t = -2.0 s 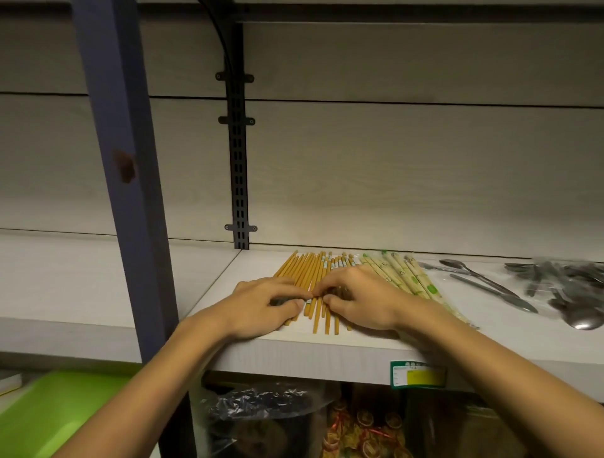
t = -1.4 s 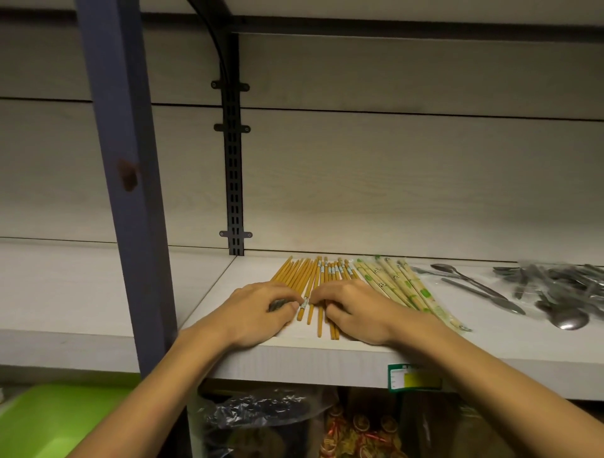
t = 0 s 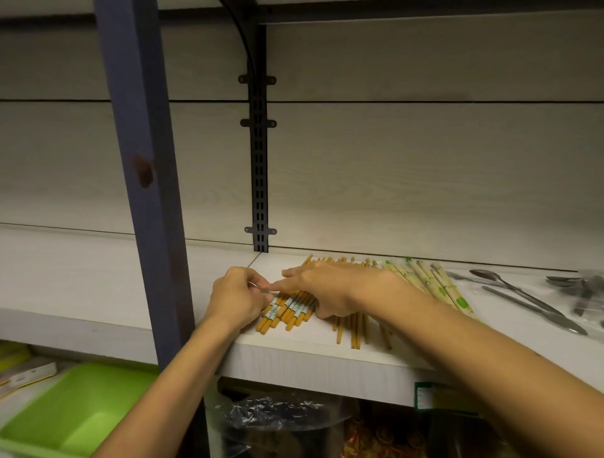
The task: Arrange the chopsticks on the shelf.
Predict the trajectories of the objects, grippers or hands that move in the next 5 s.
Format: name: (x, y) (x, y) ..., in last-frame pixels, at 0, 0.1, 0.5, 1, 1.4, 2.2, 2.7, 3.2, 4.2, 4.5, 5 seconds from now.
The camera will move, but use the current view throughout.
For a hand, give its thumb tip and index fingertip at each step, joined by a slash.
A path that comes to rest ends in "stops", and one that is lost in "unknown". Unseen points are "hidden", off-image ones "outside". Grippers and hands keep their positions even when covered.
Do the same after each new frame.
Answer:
bundle of yellow chopsticks: (292, 302) (292, 303) (309, 297) (310, 297) (318, 296) (322, 287) (335, 237) (385, 210) (298, 268) (313, 285) (315, 289)
green-wrapped disposable chopsticks: (429, 285) (429, 285) (429, 285) (429, 285) (429, 285) (429, 285) (429, 285) (429, 285) (429, 285) (461, 319) (435, 301)
left hand: (269, 292)/(267, 288) (272, 292)/(268, 285) (297, 298)/(282, 296) (283, 297)/(284, 296) (279, 297)/(283, 297) (276, 298)/(284, 297) (316, 294)/(281, 215) (345, 252)/(349, 246) (302, 280)/(297, 281) (322, 291)/(304, 279) (328, 294)/(322, 274)
right hand: (318, 303)/(264, 281) (317, 304)/(266, 286) (316, 313)/(286, 294) (319, 312)/(289, 301) (323, 298)/(298, 300) (322, 302)/(296, 301) (321, 239)/(308, 231) (387, 195)/(382, 196) (426, 270)/(419, 255) (418, 281)/(410, 272) (405, 312)/(400, 284)

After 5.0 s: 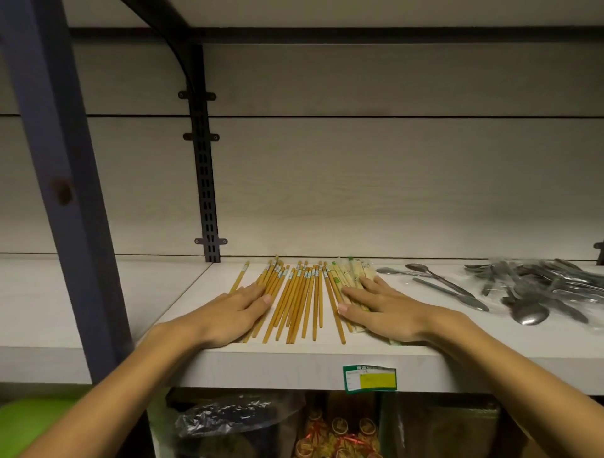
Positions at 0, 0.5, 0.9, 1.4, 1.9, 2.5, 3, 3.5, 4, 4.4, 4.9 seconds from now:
bundle of yellow chopsticks: (261, 293) (241, 290) (244, 288) (240, 294) stops
row of yellow chopsticks: (304, 300) (281, 298) (283, 298) (281, 284) (277, 289) stops
green-wrapped disposable chopsticks: (359, 293) (316, 293) (320, 294) (325, 294) (356, 292) (367, 293) (366, 293) (361, 290) (352, 291) stops
left hand: (270, 296)/(268, 278) (279, 311)/(278, 288) (285, 316)/(287, 288) (318, 309)/(321, 289) (358, 316)/(353, 296) (354, 308)/(346, 290) (353, 304)/(354, 291) (348, 305)/(358, 291) (342, 303)/(348, 274) (349, 305)/(355, 297) (372, 317)/(365, 315)
right hand: (338, 306)/(339, 282) (301, 301)/(311, 278) (318, 300)/(325, 279) (340, 292)/(349, 270) (366, 300)/(362, 286) (360, 307)/(356, 295) (360, 307)/(359, 307) (361, 309)/(345, 298) (359, 312)/(347, 288) (361, 303)/(363, 287) (382, 307)/(375, 307)

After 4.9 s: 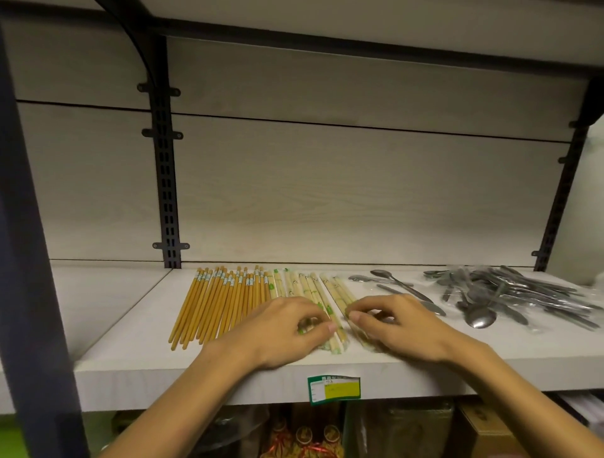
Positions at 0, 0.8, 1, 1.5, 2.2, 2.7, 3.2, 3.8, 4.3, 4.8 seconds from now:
bundle of yellow chopsticks: (199, 305) (201, 296) (200, 291) (198, 295) (198, 295) (198, 295) (198, 295) (195, 301) (189, 312) (198, 307)
row of yellow chopsticks: (239, 300) (246, 308) (246, 303) (249, 297) (244, 290) (244, 290) (244, 290) (246, 305) (244, 315) (243, 313)
green-wrapped disposable chopsticks: (317, 300) (292, 309) (293, 302) (299, 304) (309, 305) (309, 310) (306, 305) (302, 307) (307, 317) (305, 314)
left hand: (339, 325)/(332, 322) (243, 306)/(250, 289) (265, 319)/(270, 296) (280, 315)/(286, 297) (307, 325)/(306, 310) (297, 330)/(300, 315) (312, 318)/(313, 294) (268, 329)/(272, 303) (238, 304)/(242, 281) (228, 328)/(231, 304)
right hand: (348, 314)/(341, 315) (296, 301)/(295, 281) (268, 311)/(267, 285) (285, 310)/(285, 280) (317, 315)/(313, 300) (323, 296)/(311, 281) (304, 308)/(299, 297) (283, 325)/(279, 300) (289, 294)/(285, 273) (277, 316)/(270, 298)

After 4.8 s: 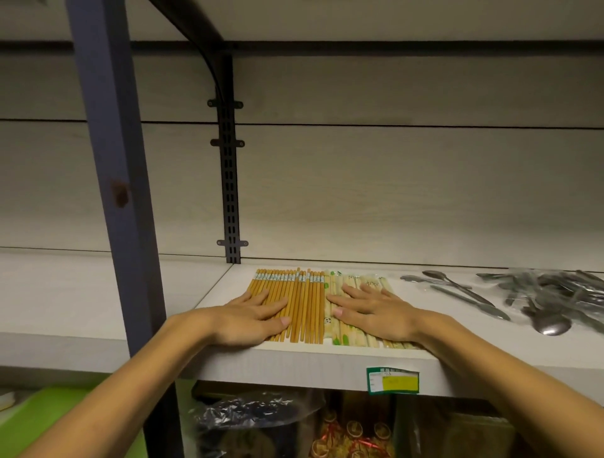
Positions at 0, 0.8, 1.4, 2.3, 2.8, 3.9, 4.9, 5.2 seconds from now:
bundle of yellow chopsticks: (263, 297) (265, 293) (264, 296) (258, 296) (234, 295) stops
row of yellow chopsticks: (302, 305) (307, 305) (305, 306) (299, 303) (273, 303) (273, 301) (267, 295) (267, 295)
green-wrapped disposable chopsticks: (359, 310) (360, 309) (360, 309) (353, 306) (327, 306) (323, 305) stops
left hand: (290, 318)/(289, 297) (321, 302)/(318, 297) (330, 304)/(318, 283) (326, 308)/(313, 284) (298, 304)/(287, 283) (295, 307)/(286, 283) (323, 319)/(334, 308) (323, 312)/(328, 294)
right hand: (333, 310)/(324, 293) (332, 310)/(325, 293) (333, 307)/(329, 288) (322, 311)/(317, 291) (289, 309)/(291, 290) (302, 313)/(311, 290) (324, 303)/(323, 314) (342, 295)/(346, 278)

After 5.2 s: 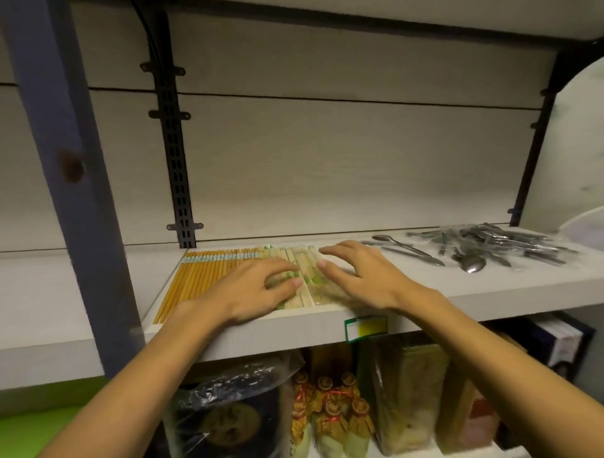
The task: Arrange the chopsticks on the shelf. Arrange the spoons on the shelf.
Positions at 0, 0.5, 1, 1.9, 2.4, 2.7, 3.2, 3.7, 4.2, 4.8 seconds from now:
metal spoon: (399, 244) (399, 244) (399, 244) (421, 210) (465, 206) (468, 209) (447, 203) (399, 235) (362, 242) (409, 232)
metal spoon: (471, 261) (471, 261) (471, 261) (471, 261) (471, 258) (475, 239) (424, 235) (400, 238) (360, 245) (408, 236)
wrapped gray plastic spoon: (418, 256) (418, 256) (428, 258) (428, 265) (435, 265) (440, 266) stops
left hand: (302, 279)/(301, 264) (377, 248)/(366, 235) (417, 254)/(408, 250) (423, 242)/(417, 241) (497, 266)/(478, 255) (470, 239)/(465, 244) (416, 216)/(418, 222) (392, 218)/(397, 218) (373, 224)/(378, 228) (423, 227)/(424, 225)
right hand: (318, 261)/(317, 247) (466, 242)/(462, 221) (454, 230)/(444, 220) (430, 214)/(426, 208) (477, 212)/(473, 206) (481, 213)/(477, 208) (459, 208)/(460, 204) (422, 232)/(415, 232) (463, 213)/(462, 217) (469, 214)/(470, 213)

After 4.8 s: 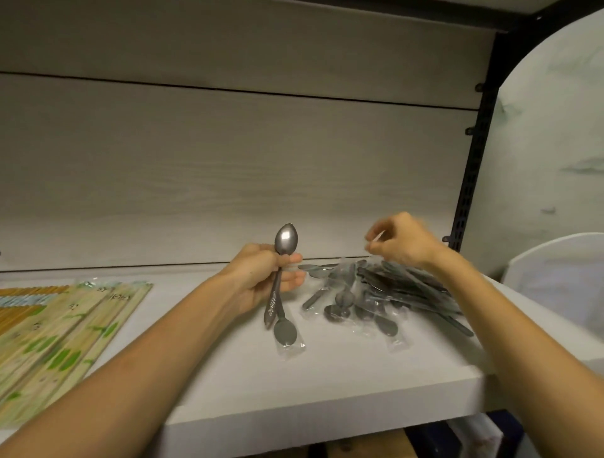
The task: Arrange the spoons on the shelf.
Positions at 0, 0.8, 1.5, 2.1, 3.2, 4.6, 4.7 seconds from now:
metal spoon: (279, 269) (298, 276) (301, 280) (272, 261) (292, 278) (303, 261) (305, 263)
metal spoon: (278, 274) (297, 280) (300, 283) (270, 264) (290, 281) (301, 265) (303, 267)
metal spoon: (415, 302) (403, 297) (310, 276) (278, 259) (293, 276) (304, 258) (307, 260)
metal spoon: hidden hidden hidden hidden (396, 272) (372, 219) (323, 234)
clear plastic wrapper: hidden (415, 310) (270, 380) (270, 380) hidden hidden hidden
left hand: (292, 265)/(295, 261) (311, 263)/(313, 251) (317, 261)/(320, 259) (284, 249)/(287, 259) (305, 269)/(312, 264) (309, 255)/(313, 241) (316, 256)/(321, 244)
right hand: (362, 247)/(366, 246) (359, 254)/(359, 255) (331, 224)/(333, 225) (306, 274)/(309, 268) (389, 277)/(399, 269) (388, 168)/(393, 167) (350, 194)/(357, 194)

